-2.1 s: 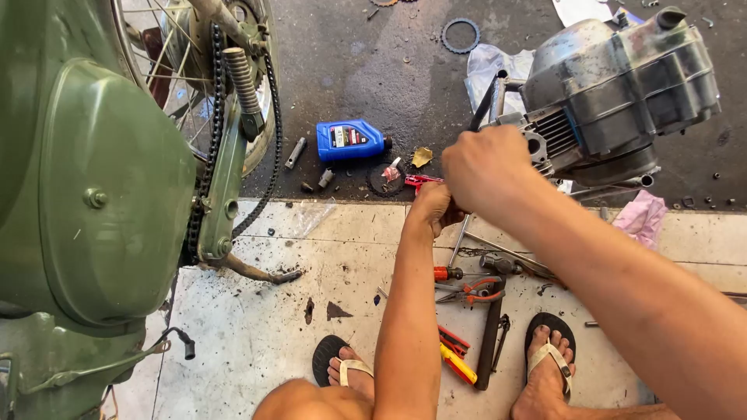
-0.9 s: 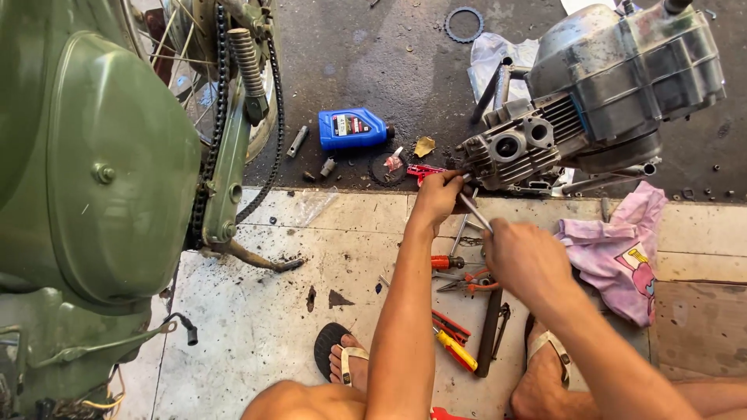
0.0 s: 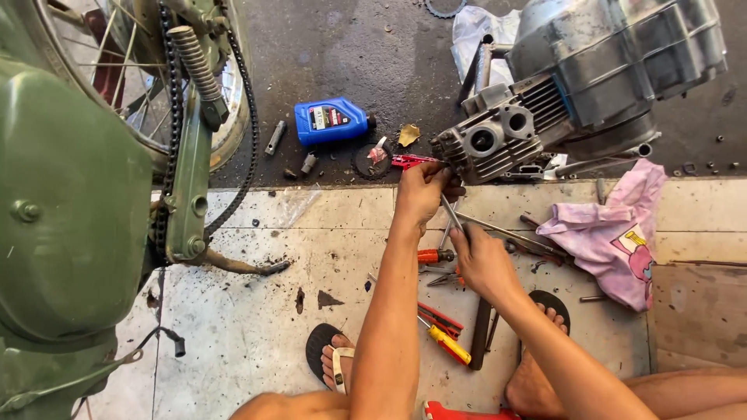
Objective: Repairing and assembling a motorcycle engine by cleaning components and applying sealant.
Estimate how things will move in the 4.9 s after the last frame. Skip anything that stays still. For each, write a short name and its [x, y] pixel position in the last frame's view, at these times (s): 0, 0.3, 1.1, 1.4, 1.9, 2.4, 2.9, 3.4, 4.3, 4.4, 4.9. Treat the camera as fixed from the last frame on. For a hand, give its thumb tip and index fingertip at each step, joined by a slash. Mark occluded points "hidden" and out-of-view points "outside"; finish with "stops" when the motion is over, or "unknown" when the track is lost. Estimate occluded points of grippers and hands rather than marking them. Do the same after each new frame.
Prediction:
L-shaped metal socket wrench: [454, 219] [445, 213] [457, 214] [452, 219] [462, 202] [470, 214] [460, 217] [465, 179] [469, 209] stops
left hand: [447, 170]/[448, 168] [451, 166]/[454, 170] [443, 163]/[455, 173] [449, 172]/[452, 173] [458, 166]/[467, 165] [460, 163]/[466, 174] [452, 165]/[455, 163] [457, 157]/[464, 160] [454, 158]/[457, 158] stops
right hand: [453, 230]/[460, 248] [434, 219]/[442, 238] [458, 228]/[458, 228] [437, 223]/[444, 218] [468, 225]/[476, 221] [469, 222]/[464, 216] [452, 216]/[453, 210] [483, 199]/[493, 202] [474, 223]/[464, 208] [473, 222]/[465, 205] [464, 225]/[464, 210]

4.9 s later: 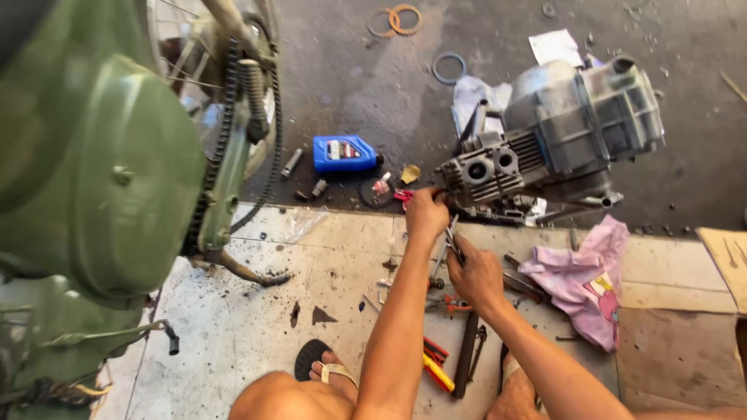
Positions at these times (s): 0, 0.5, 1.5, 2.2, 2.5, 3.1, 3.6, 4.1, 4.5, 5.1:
L-shaped metal socket wrench: [453, 241] [441, 204] [440, 216] [435, 214] [432, 193] [437, 189] [439, 205] [430, 216] [459, 190] [439, 222]
left hand: [442, 195]/[445, 196] [434, 166]/[439, 165] [430, 167]/[437, 168] [433, 168]/[442, 161] [428, 169]/[435, 163] [426, 169]/[436, 161] [425, 173]/[437, 163] [428, 172]/[436, 167] stops
right hand: [450, 252]/[451, 239] [444, 221]/[448, 221] [428, 230]/[434, 229] [424, 222]/[436, 227] [422, 216]/[428, 226] [413, 223]/[418, 226] [428, 238]/[429, 240] [426, 240]/[425, 231] [453, 176]/[441, 191] [433, 237]/[430, 228]

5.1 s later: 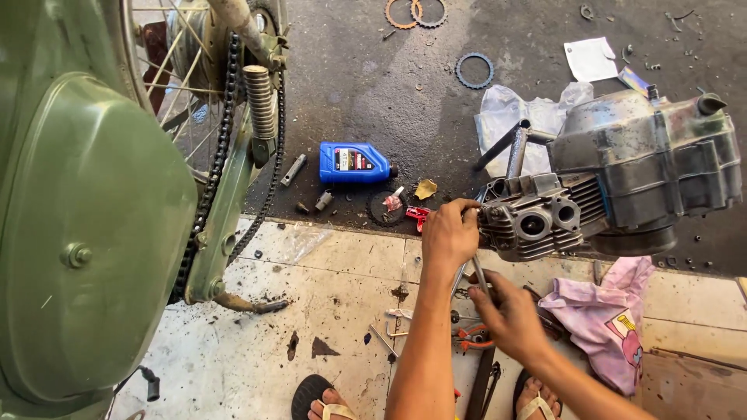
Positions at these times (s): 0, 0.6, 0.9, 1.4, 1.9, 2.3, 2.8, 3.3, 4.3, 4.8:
L-shaped metal socket wrench: [480, 275] [474, 244] [474, 241] [495, 256] [484, 246] [472, 268] [476, 239] [479, 262] [475, 248] [494, 247]
right hand: [471, 292]/[467, 278] [451, 275]/[448, 272] [446, 263]/[447, 266] [512, 274]/[494, 260] [489, 260]/[484, 261] [456, 278]/[460, 270] [452, 270]/[453, 275] [468, 280]/[475, 273] [463, 252]/[461, 260] [502, 268]/[514, 271]

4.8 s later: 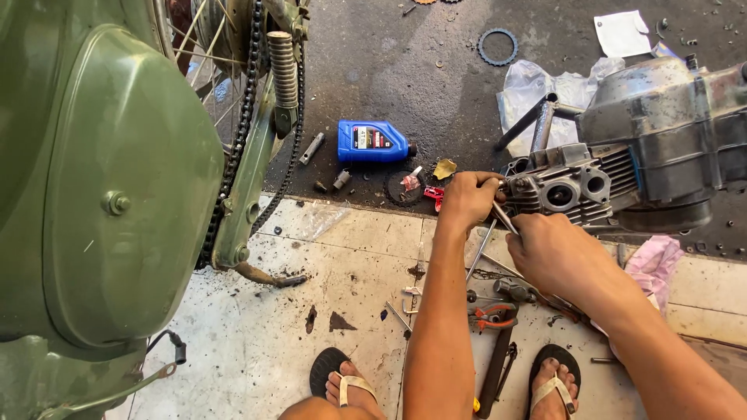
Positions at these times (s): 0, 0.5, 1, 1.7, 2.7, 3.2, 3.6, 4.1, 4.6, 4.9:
L-shaped metal socket wrench: [508, 223] [496, 242] [487, 236] [496, 234] [491, 216] [486, 228] [476, 206] [478, 227] [473, 264] [473, 271]
left hand: [492, 183]/[499, 181] [491, 182]/[504, 178] [491, 184]/[503, 178] [496, 185]/[505, 181] [497, 189]/[507, 184] [492, 182]/[497, 183] [484, 216]/[489, 230] [481, 238]/[487, 248] [490, 261]/[488, 277] [472, 272]/[482, 285]
right hand: [515, 243]/[528, 246] [482, 245]/[485, 235] [479, 236]/[473, 231] [485, 235]/[482, 240] [465, 230]/[464, 238] [475, 241]/[480, 252] [603, 126]/[624, 111] [535, 191]/[497, 161] [517, 195]/[490, 173] [516, 194]/[493, 173]

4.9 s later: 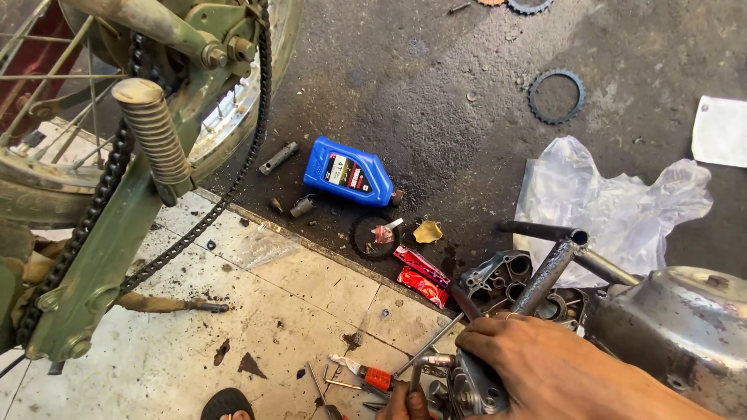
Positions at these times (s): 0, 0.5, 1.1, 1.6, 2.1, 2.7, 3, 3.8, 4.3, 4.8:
L-shaped metal socket wrench: [416, 383] [410, 377] [409, 359] [411, 371] [426, 386] [424, 390] [419, 391] stops
left hand: [412, 389]/[419, 399] [405, 386]/[430, 378] [413, 354]/[418, 355] [405, 382]/[419, 403] [427, 406]/[431, 410] [432, 403]/[425, 413] [425, 406]/[425, 411] [428, 397]/[430, 395] [422, 403]/[430, 401] [415, 407]/[425, 416]
right hand: outside/[466, 344] [465, 413]/[459, 355] outside/[467, 366] outside/[462, 349] outside/[465, 359] outside/[472, 369] outside/[473, 368] outside/[462, 351] outside/[465, 369] outside/[452, 364]

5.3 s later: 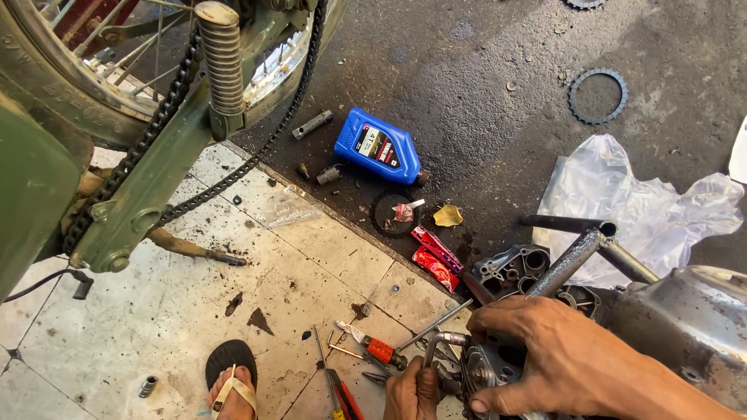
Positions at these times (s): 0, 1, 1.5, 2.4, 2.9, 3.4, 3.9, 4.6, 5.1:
L-shaped metal socket wrench: [428, 356] [431, 383] [430, 384] [434, 379] [444, 395] [436, 383] [440, 364] outside [439, 413]
left hand: [429, 368]/[435, 381] [419, 380]/[431, 419] [431, 384]/[439, 405] [432, 376]/[441, 411] [447, 384]/outside [443, 385]/[447, 400] [444, 365]/[448, 367] [448, 385]/outside [452, 391]/[451, 419]
right hand: [481, 409]/[478, 345] [499, 415]/[480, 320] [479, 398]/[466, 323] [488, 399]/[472, 323] [494, 395]/[478, 321] [485, 393]/[467, 320] [493, 391]/[474, 319] [489, 386]/[471, 317] [487, 389]/[469, 318]

